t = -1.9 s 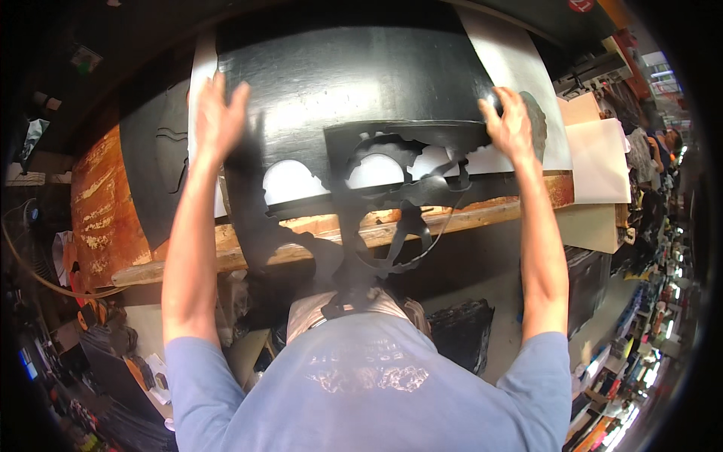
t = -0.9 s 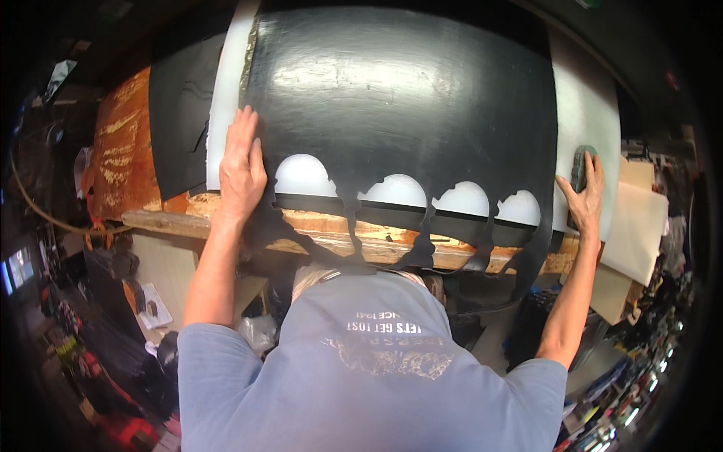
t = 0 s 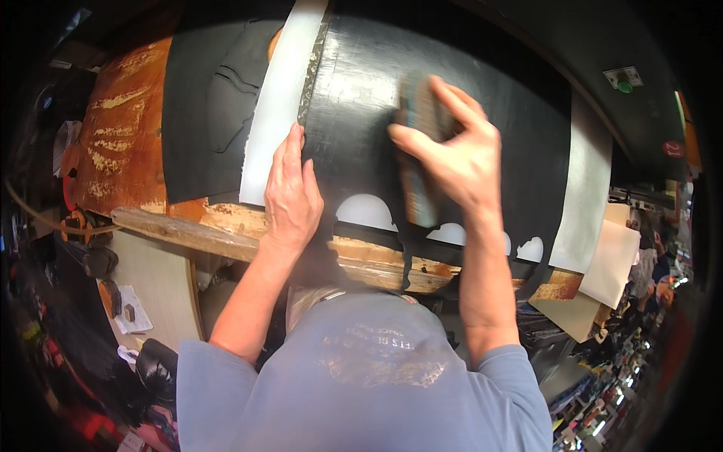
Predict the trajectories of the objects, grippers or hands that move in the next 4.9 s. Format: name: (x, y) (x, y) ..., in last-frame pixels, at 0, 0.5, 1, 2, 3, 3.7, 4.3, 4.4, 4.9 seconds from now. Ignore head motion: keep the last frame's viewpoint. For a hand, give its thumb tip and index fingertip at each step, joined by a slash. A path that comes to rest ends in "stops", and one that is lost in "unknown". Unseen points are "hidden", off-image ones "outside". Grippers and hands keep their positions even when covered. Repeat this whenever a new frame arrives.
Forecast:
sole-shaped metal cutting die: (420, 147) (355, 106) (347, 116) (332, 115) (344, 127) (352, 115) (348, 111) (347, 112) (341, 111)
yellowish air hose with nozzle: (51, 223) (51, 223) (51, 223) (51, 223) hidden (49, 244) hidden hidden hidden
left hand: (303, 162)/(295, 122) (296, 162)/(289, 122) (296, 164)/(292, 126) (294, 214)/(287, 211) (301, 185)/(310, 159) (101, 246)/(104, 240) unknown
right hand: (401, 139)/(439, 86) (332, 134)/(384, 84) (343, 138)/(384, 90) (299, 124)/(365, 68) (333, 191)/(344, 114) (343, 170)/(347, 109) (333, 169)/(344, 109) (331, 171)/(342, 113) outside/(648, 378)

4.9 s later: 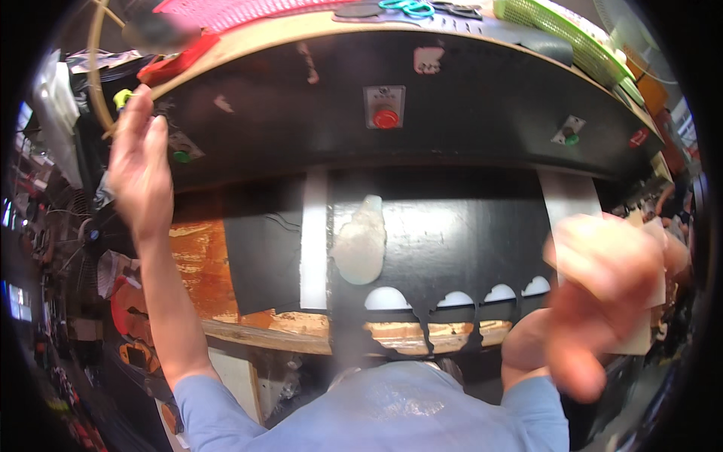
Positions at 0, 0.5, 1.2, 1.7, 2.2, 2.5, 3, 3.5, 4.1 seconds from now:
sole-shaped metal cutting die: (360, 243) (360, 243) (347, 191) (352, 201) (327, 201) (327, 201) hidden hidden (325, 277)
left hand: (159, 123)/(140, 93) (414, 259)/(445, 210) (295, 224)/(289, 191) (307, 240)/(306, 205) (302, 281)/(293, 274) (295, 266)/(288, 271) (286, 247)/(282, 261) (293, 260)/(289, 278) (290, 305)/(286, 275)
right hand: (560, 365)/(560, 284) (506, 221)/(537, 146) (322, 225)/(364, 151) (347, 240)/(336, 182) (436, 223)/(456, 189) (601, 152)/(592, 159) (511, 247)/(516, 253) (519, 251)/(523, 252) (308, 308)/(327, 252)

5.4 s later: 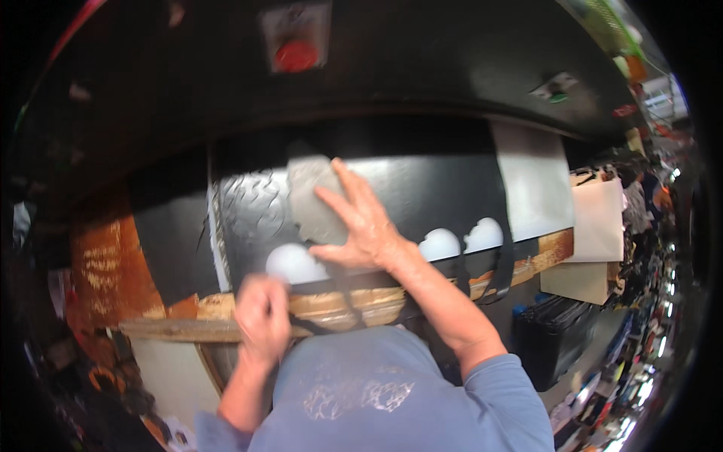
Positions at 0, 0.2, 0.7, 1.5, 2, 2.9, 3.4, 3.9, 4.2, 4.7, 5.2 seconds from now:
sole-shaped metal cutting die: (316, 201) (320, 203) hidden hidden (318, 260) (378, 245) hidden hidden hidden (377, 314) (458, 297)
left hand: (279, 282)/(277, 276) (321, 306)/(317, 315) (303, 267)/(297, 277) (312, 283)/(306, 286) (286, 281)/(275, 251) (339, 344)/(336, 341) (322, 327)/(320, 326) (365, 323)/(358, 325) (363, 323)/(356, 327) (358, 349)/(356, 336) (370, 338)/(373, 321)
right hand: (317, 245)/(319, 188) (343, 212)/(350, 169) (489, 203)/(487, 211) (455, 227)/(457, 228) (319, 292)/(329, 235) (372, 279)/(392, 233) (555, 213)/(549, 214) (451, 279)/(457, 282) (454, 279)/(458, 282) (374, 331)/(391, 297) (438, 330)/(463, 292)

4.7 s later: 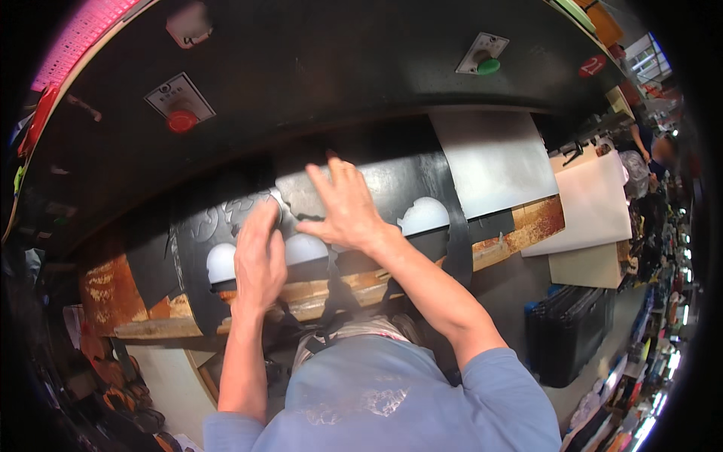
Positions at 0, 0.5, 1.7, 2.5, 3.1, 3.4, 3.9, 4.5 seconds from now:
large black rubber sheet: (316, 215) (316, 215) (316, 215) (316, 215) (332, 264) (327, 256) (328, 261) (324, 263)
sole-shaped metal cutting die: (305, 194) (391, 159) hidden hidden (386, 272) (399, 256) (417, 248) (408, 241)
white cutting board: (494, 162) (494, 162) (494, 162) (494, 162) (494, 162) (489, 205) (487, 203) (496, 202)
left hand: (282, 237)/(278, 216) (302, 235)/(300, 202) (316, 286)/(308, 297) (326, 269)/(317, 283) (341, 296)/(329, 274) (341, 296)/(332, 266) (342, 314)/(334, 283) (340, 316)/(336, 284)
right hand: (305, 222)/(316, 167) (385, 221)/(404, 164) (487, 129)/(486, 133) (437, 230)/(443, 234) (360, 280)/(382, 232) (394, 282)/(407, 229) (414, 268)/(422, 222) (415, 282)/(428, 238)

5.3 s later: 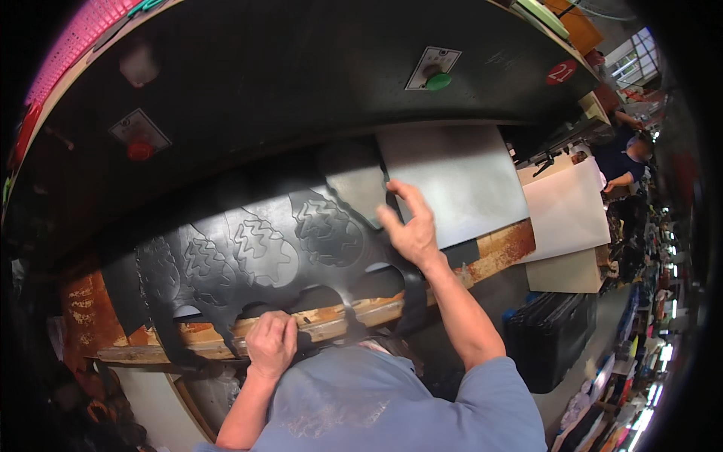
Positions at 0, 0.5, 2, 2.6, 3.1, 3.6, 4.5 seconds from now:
large black rubber sheet: (277, 226) (277, 226) (240, 269) (216, 262) (182, 262) (203, 257) (228, 251)
sole-shaped metal cutting die: (357, 184) hidden (349, 209) (391, 220) stops
black rubber sole cutouts: hidden hidden (171, 291) (171, 291) (196, 275) (217, 288) (264, 274)
left hand: (292, 319)/(288, 322) (286, 303)/(279, 306) (165, 295)/(151, 289) (159, 264)/(160, 255) (152, 288)/(156, 279) (192, 271)/(191, 264) (222, 272)/(230, 267)
right hand: (386, 208)/(397, 183) (436, 213)/(436, 214) (353, 231)/(365, 188) (212, 253)/(210, 226) (189, 257)/(190, 253) (211, 282)/(199, 255) (248, 262)/(246, 247)

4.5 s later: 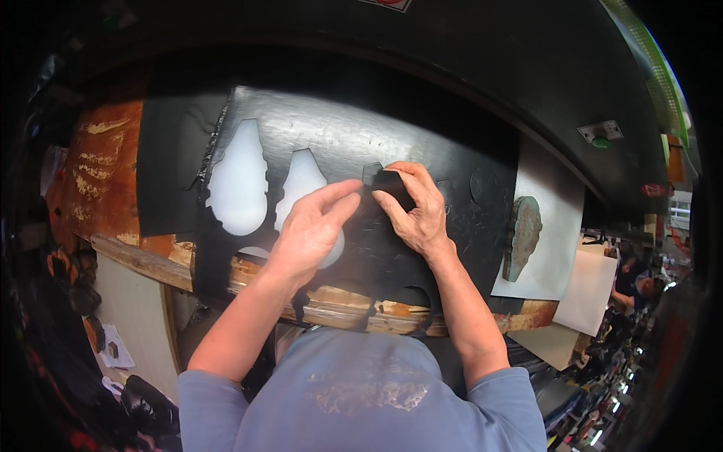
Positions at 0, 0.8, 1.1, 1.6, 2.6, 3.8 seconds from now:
large black rubber sheet: (361, 169) (395, 183) (394, 184) (409, 176) (385, 171) (361, 158)
black rubber sole cutouts: (390, 220) (387, 215) (391, 217) (474, 265) (445, 253) (482, 193)
left hand: (349, 198)/(344, 187) (363, 182)/(364, 166) (356, 186)/(362, 178) (315, 196)/(305, 174) (422, 204)/(423, 198) (463, 209)/(459, 218)
right hand: (377, 196)/(385, 177) (374, 194)/(391, 156) (378, 210)/(391, 168) (463, 248)/(463, 236) (445, 240)/(460, 219) (489, 229)/(500, 205)

